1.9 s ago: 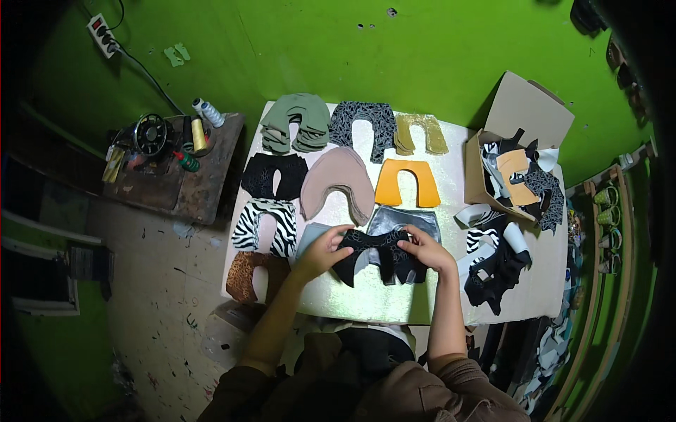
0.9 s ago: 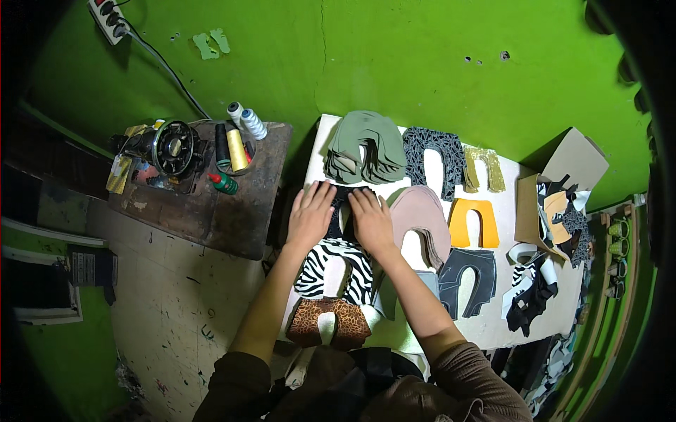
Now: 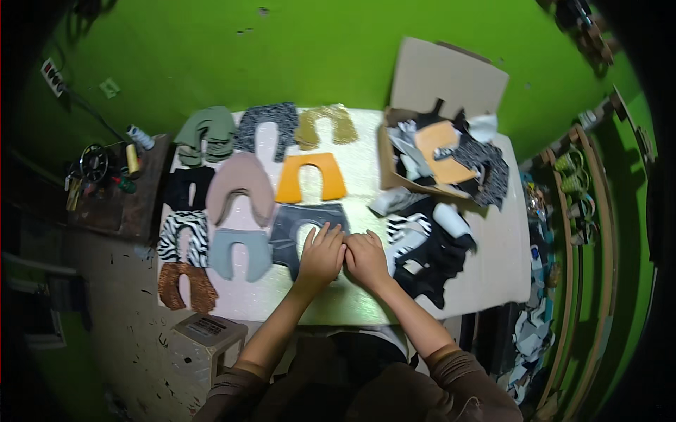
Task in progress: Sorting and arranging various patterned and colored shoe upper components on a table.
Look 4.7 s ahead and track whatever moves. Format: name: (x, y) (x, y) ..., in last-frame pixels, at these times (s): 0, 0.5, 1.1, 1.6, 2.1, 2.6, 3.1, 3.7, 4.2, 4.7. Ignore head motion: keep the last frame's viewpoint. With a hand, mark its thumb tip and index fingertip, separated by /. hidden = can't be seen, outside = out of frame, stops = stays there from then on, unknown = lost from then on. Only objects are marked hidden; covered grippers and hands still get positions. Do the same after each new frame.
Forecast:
black patterned shoe upper: hidden hidden (423, 239) (436, 254) (396, 257) (395, 249) (392, 255) (416, 275) (421, 286) (419, 277)
left hand: (343, 246)/(343, 232) (403, 284)/(403, 274) (375, 255)/(370, 252) (414, 266)/(405, 252) (390, 244)/(389, 236) (386, 246)/(387, 238) (378, 246)/(386, 242) (405, 263)/(410, 257) (417, 277)/(417, 269) (412, 269)/(410, 280)
right hand: (348, 247)/(346, 241) (422, 283)/(423, 271) (450, 240)/(447, 233) (444, 250)/(437, 245) (420, 271)/(421, 259) (409, 291)/(411, 282) (460, 236)/(458, 229) (428, 256)/(424, 242) (427, 261)/(425, 255) (427, 277)/(418, 266)

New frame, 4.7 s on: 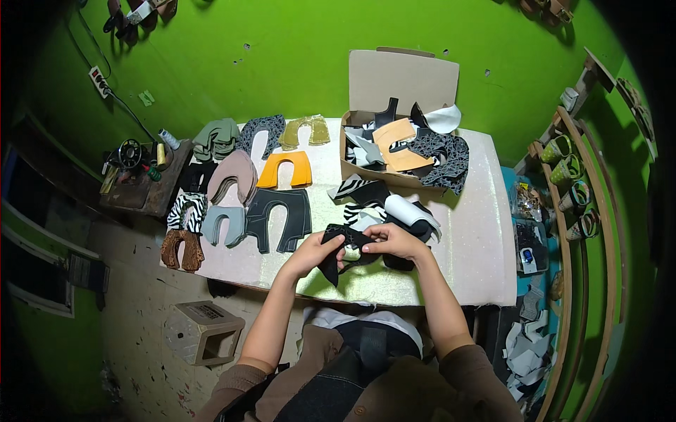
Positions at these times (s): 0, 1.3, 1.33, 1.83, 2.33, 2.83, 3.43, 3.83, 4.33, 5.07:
black patterned shoe upper: (344, 243) (235, 190) (229, 189) (199, 172) (204, 174) (201, 171) stops
folded zebra-print piece: (350, 186) (350, 186) (350, 186) (350, 186) (350, 186) (350, 186) (350, 186) (350, 186) (350, 186) (339, 200)
left hand: (344, 238)/(343, 251) (213, 206)/(220, 201) (208, 205)/(215, 200) (185, 183)/(190, 182) (196, 186)/(197, 178) (191, 185)/(192, 174) (196, 184)/(202, 176) (226, 201)/(230, 195) (328, 223)/(325, 205) (342, 214)/(332, 200)
right hand: (364, 252)/(359, 243) (265, 199)/(260, 200) (259, 197)/(255, 198) (222, 176)/(223, 170) (219, 179)/(217, 175) (218, 184)/(220, 175) (214, 187)/(211, 182) (244, 209)/(239, 200) (358, 228)/(353, 222) (419, 223)/(423, 217)

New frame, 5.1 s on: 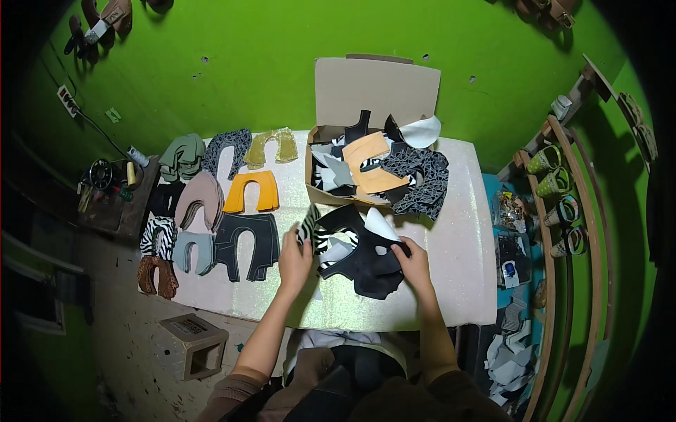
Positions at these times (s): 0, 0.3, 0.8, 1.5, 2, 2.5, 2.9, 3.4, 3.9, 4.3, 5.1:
black patterned shoe upper: hidden hidden (366, 279) (347, 275) (324, 289) (267, 288) (226, 264) (232, 262) (217, 253) (227, 261) (219, 266)
curled white shoe upper piece: (381, 226) (342, 231) (323, 247) (319, 241) stops
folded zebra-print piece: (307, 227) (301, 232) (295, 235) stops
left hand: (310, 242)/(300, 226) (329, 254)/(315, 233) (336, 275)/(323, 254) (333, 270)/(337, 255) (329, 297)/(326, 272) (249, 272)/(244, 262) (212, 263)/(206, 249) (228, 269)/(223, 250) (211, 262)/(205, 240) (217, 274)/(216, 267) (212, 267)/(207, 255)
right hand: (393, 247)/(398, 239) (371, 251)/(363, 242) (368, 275)/(373, 254) (342, 288)/(344, 254) (348, 282)/(334, 278) (277, 279)/(279, 273) (245, 257)/(248, 242) (240, 270)/(241, 252) (229, 259)/(231, 248) (233, 278)/(240, 274) (230, 260)/(224, 247)

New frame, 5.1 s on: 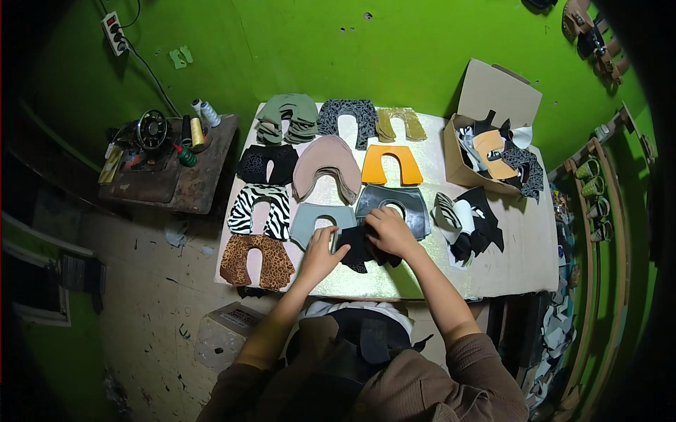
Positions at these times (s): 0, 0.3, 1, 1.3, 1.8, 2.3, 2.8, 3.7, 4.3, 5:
black patterned shoe upper: (357, 244) (362, 243) (355, 239) (354, 235) (358, 237) (352, 233) (349, 236) (359, 232) (282, 171) (269, 155)
left hand: (347, 246)/(336, 232) (354, 252)/(349, 233) (345, 229)/(348, 229) (331, 229)/(343, 226) (348, 238)/(349, 232) (337, 230)/(332, 236) (348, 236)/(346, 232) (331, 236)/(336, 231) (258, 184)/(265, 177) (253, 162)/(254, 146)
right hand: (371, 237)/(368, 222) (375, 240)/(372, 227) (353, 240)/(356, 235) (372, 237)/(375, 236) (358, 237)/(363, 236) (374, 225)/(379, 227) (357, 248)/(357, 231) (385, 253)/(370, 238) (305, 182)/(300, 176) (291, 171)/(291, 150)

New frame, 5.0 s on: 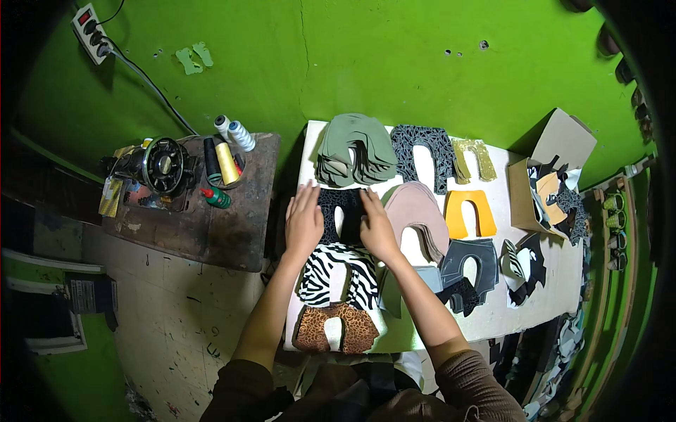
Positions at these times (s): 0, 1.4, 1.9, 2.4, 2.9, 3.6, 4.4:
black patterned shoe upper: (459, 295) (451, 300) (434, 290) (406, 273) (346, 243) (335, 202) (343, 207)
left hand: (316, 208)/(315, 187) (450, 305)/(447, 295) (416, 284)/(426, 284) (399, 278)/(404, 272) (328, 238)/(331, 238) (314, 207)/(306, 200) (389, 277)/(391, 261)
right hand: (366, 220)/(364, 193) (460, 301)/(460, 289) (436, 303)/(439, 289) (408, 295)/(408, 282) (365, 254)/(362, 249) (366, 206)/(358, 185) (412, 277)/(407, 267)

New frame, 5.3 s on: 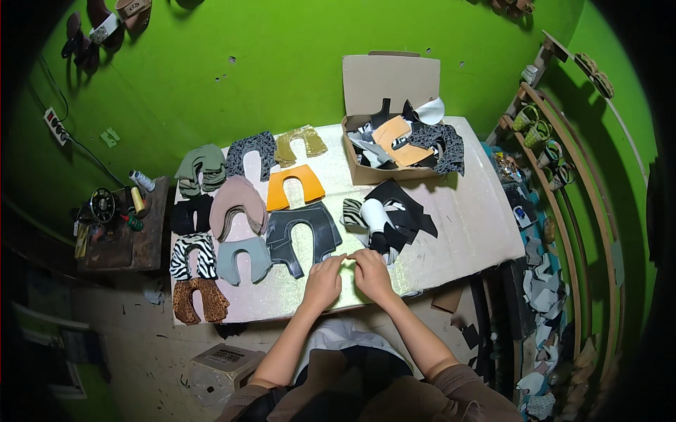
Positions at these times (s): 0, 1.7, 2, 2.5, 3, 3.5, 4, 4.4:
black patterned shoe upper: hidden (418, 247) (418, 230) (365, 229) (222, 222) (190, 209) stops
left hand: (336, 275)/(344, 256) (419, 240)/(413, 236) (398, 242)/(391, 241) (338, 240)/(340, 240) (208, 237)/(209, 238) (179, 212)/(179, 214) (191, 216)/(190, 209) (224, 223)/(225, 213)
right hand: (360, 265)/(354, 257) (422, 238)/(414, 215) (424, 223)/(421, 220) (381, 224)/(378, 212) (247, 218)/(244, 217) (209, 216)/(201, 205) (209, 221)/(204, 213) (231, 227)/(225, 218)

